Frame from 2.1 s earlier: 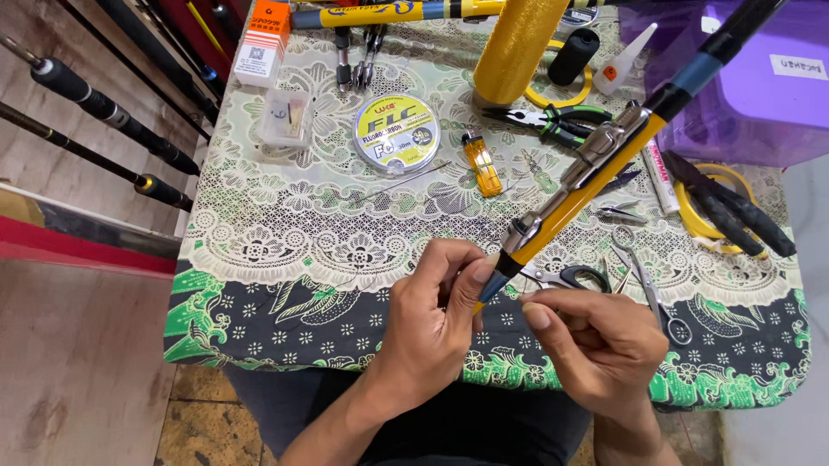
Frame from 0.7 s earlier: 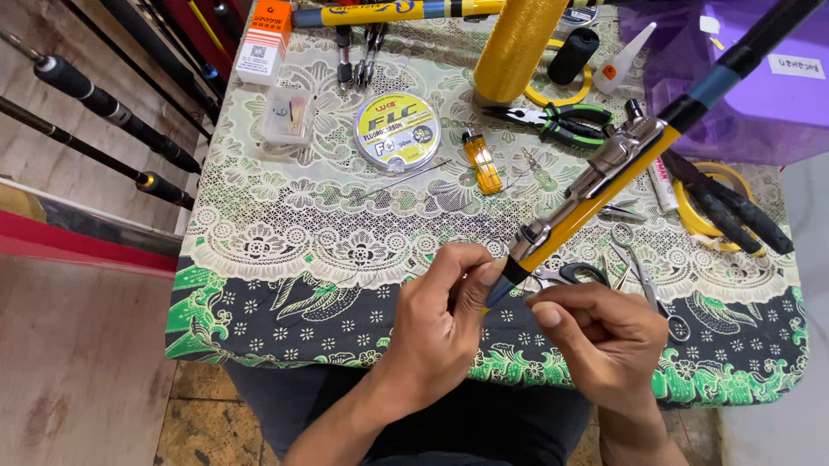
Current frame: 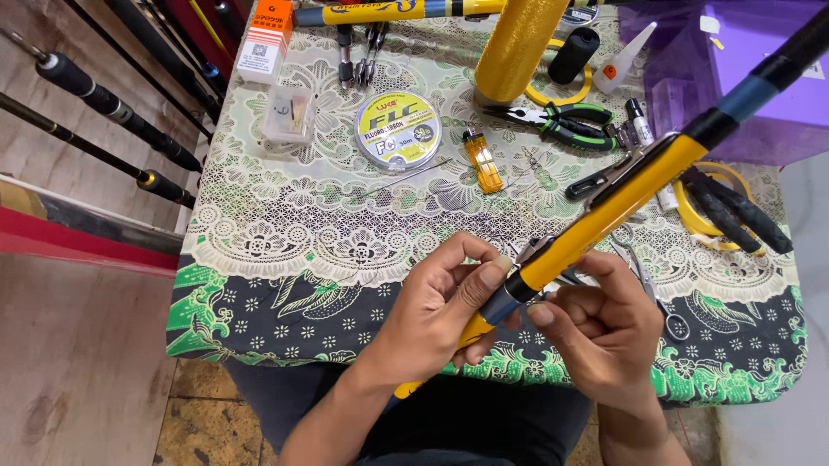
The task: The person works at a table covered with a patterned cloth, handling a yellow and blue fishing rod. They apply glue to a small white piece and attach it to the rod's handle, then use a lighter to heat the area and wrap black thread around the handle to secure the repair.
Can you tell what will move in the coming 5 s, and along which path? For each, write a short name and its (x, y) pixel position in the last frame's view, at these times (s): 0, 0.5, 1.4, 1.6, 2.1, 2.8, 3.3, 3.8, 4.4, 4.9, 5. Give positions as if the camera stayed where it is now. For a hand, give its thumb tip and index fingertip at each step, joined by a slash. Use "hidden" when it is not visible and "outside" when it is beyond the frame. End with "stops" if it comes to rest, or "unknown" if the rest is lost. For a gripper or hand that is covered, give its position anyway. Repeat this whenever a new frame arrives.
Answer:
yellow and blue fishing rod with metal reel seat: (614, 208) (637, 229) (648, 211) (635, 215) (605, 198) (602, 213) (600, 223) (611, 229) (636, 243) (680, 230) (681, 230)
left hand: (499, 272)/(499, 279) (517, 283)/(517, 296) (512, 314)/(529, 290) (501, 314)/(521, 292) (498, 318)/(499, 283) (483, 335)/(501, 289) (496, 353)/(508, 308) (483, 349)/(520, 320) (493, 358)/(533, 329) (514, 336)/(538, 284) (527, 341)/(529, 287)
right hand: (537, 305)/(560, 262) (536, 323)/(543, 252) (542, 294)/(558, 242) (543, 300)/(552, 240) (576, 322)/(560, 315) (557, 320)/(543, 313) (549, 326)/(540, 306) (535, 336)/(539, 286) (542, 343)/(541, 304) (556, 315)/(558, 282) (558, 309)/(562, 273)

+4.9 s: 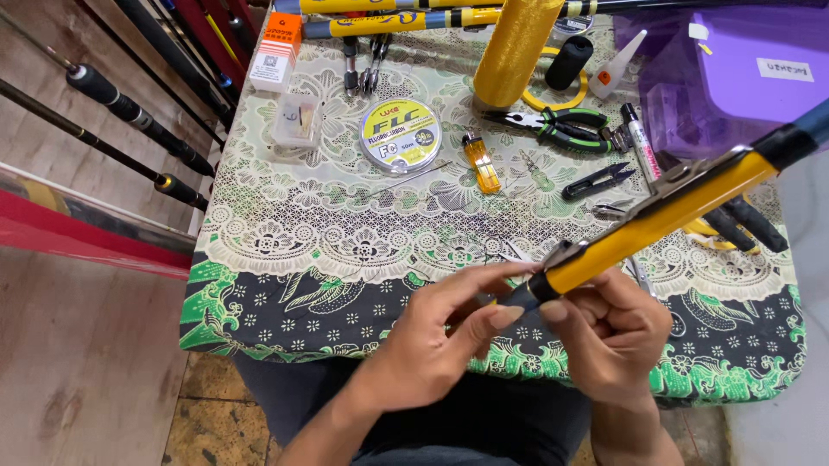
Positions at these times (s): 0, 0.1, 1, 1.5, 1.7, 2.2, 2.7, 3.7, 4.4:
yellow and blue fishing rod with metal reel seat: (655, 217) (656, 217) (583, 185) (572, 191) (574, 192) (572, 199) (579, 207) (564, 185) (543, 180)
left hand: (502, 316)/(527, 271) (513, 321)/(515, 271) (482, 309)/(476, 266) (463, 308)/(485, 260) (487, 326)/(487, 269) (483, 326)/(500, 280) (486, 325)/(513, 287) (496, 302)/(485, 269) (470, 294)/(482, 278)
right hand: (545, 301)/(547, 271) (547, 296)/(552, 263) (572, 306)/(566, 311) (577, 306)/(571, 310) (572, 310)/(566, 312) (561, 307)/(556, 313) (559, 313)/(554, 315) (575, 309)/(571, 313) (590, 318)/(593, 337)

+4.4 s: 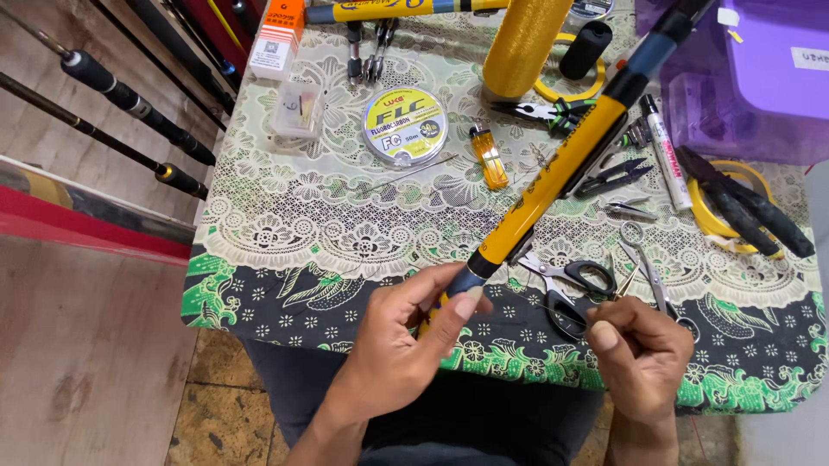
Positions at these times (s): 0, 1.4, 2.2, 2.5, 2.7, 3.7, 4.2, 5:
yellow and blue fishing rod with metal reel seat: (553, 180) (565, 189) (576, 195) (576, 201) (570, 201) stops
left hand: (471, 300)/(484, 282) (465, 299)/(481, 292) (493, 314)/(471, 286) (486, 320)/(496, 300) (476, 315)/(490, 304) (471, 307)/(492, 311) (462, 303)/(492, 292) (472, 315)/(490, 297)
right hand: (599, 326)/(601, 345) (582, 317)/(596, 346) (582, 321)/(597, 349) (569, 319)/(584, 349) stops

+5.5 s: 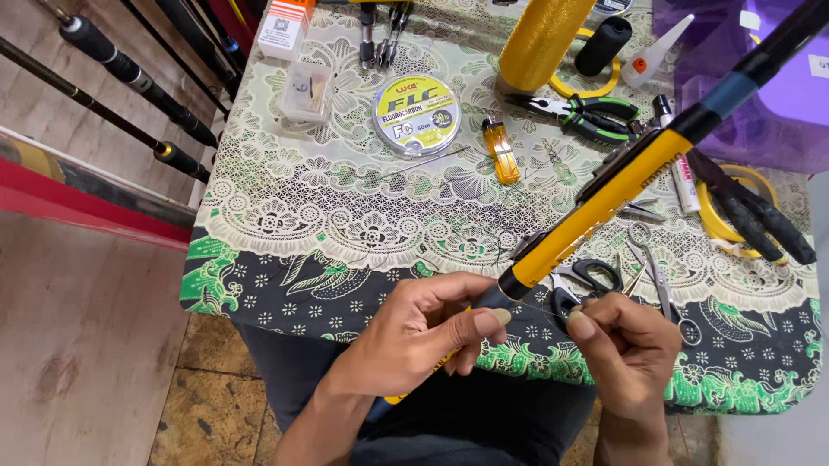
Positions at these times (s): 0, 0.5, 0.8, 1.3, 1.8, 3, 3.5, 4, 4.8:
left hand: (497, 320)/(510, 310) (491, 304)/(509, 315) (493, 311)/(517, 295) (518, 321)/(494, 287) (501, 331)/(502, 295) (496, 330)/(506, 302) (505, 343)/(499, 307) (484, 321)/(511, 307) (480, 310)/(497, 315)
right hand: (573, 316)/(594, 349) (576, 318)/(594, 348) (575, 317)/(595, 352) (580, 317)/(594, 350) (593, 335)/(596, 347) (595, 336)/(604, 361) (589, 332)/(600, 360) (586, 330)/(599, 364) (582, 325)/(599, 360)

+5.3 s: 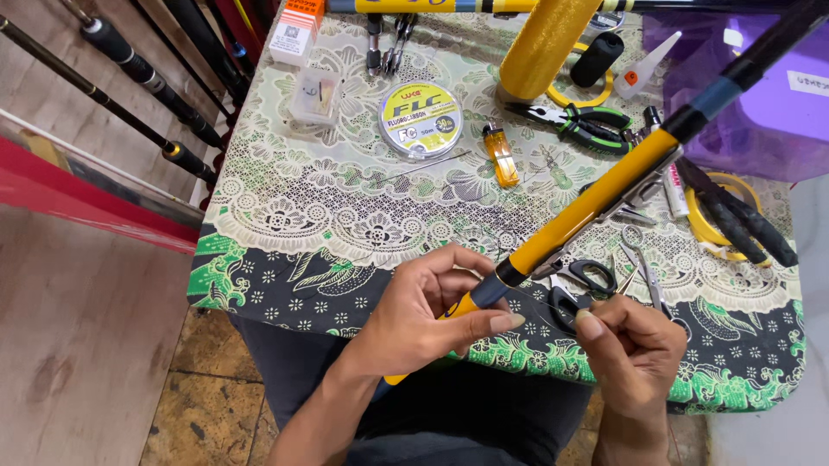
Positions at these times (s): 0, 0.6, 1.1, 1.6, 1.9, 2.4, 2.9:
yellow and blue fishing rod with metal reel seat: (595, 201) (614, 207) (610, 206) (612, 207) (625, 217) (628, 224) (630, 231)
thin strand of wrapping thread: (547, 300) (550, 308) (550, 307) (553, 308) (553, 310) (552, 315) (549, 319)
left hand: (509, 323)/(498, 287) (498, 310)/(523, 299) (504, 307)/(523, 302) (524, 320)/(506, 290) (525, 329)/(519, 302) (522, 330)/(528, 315) (525, 337)/(534, 328)

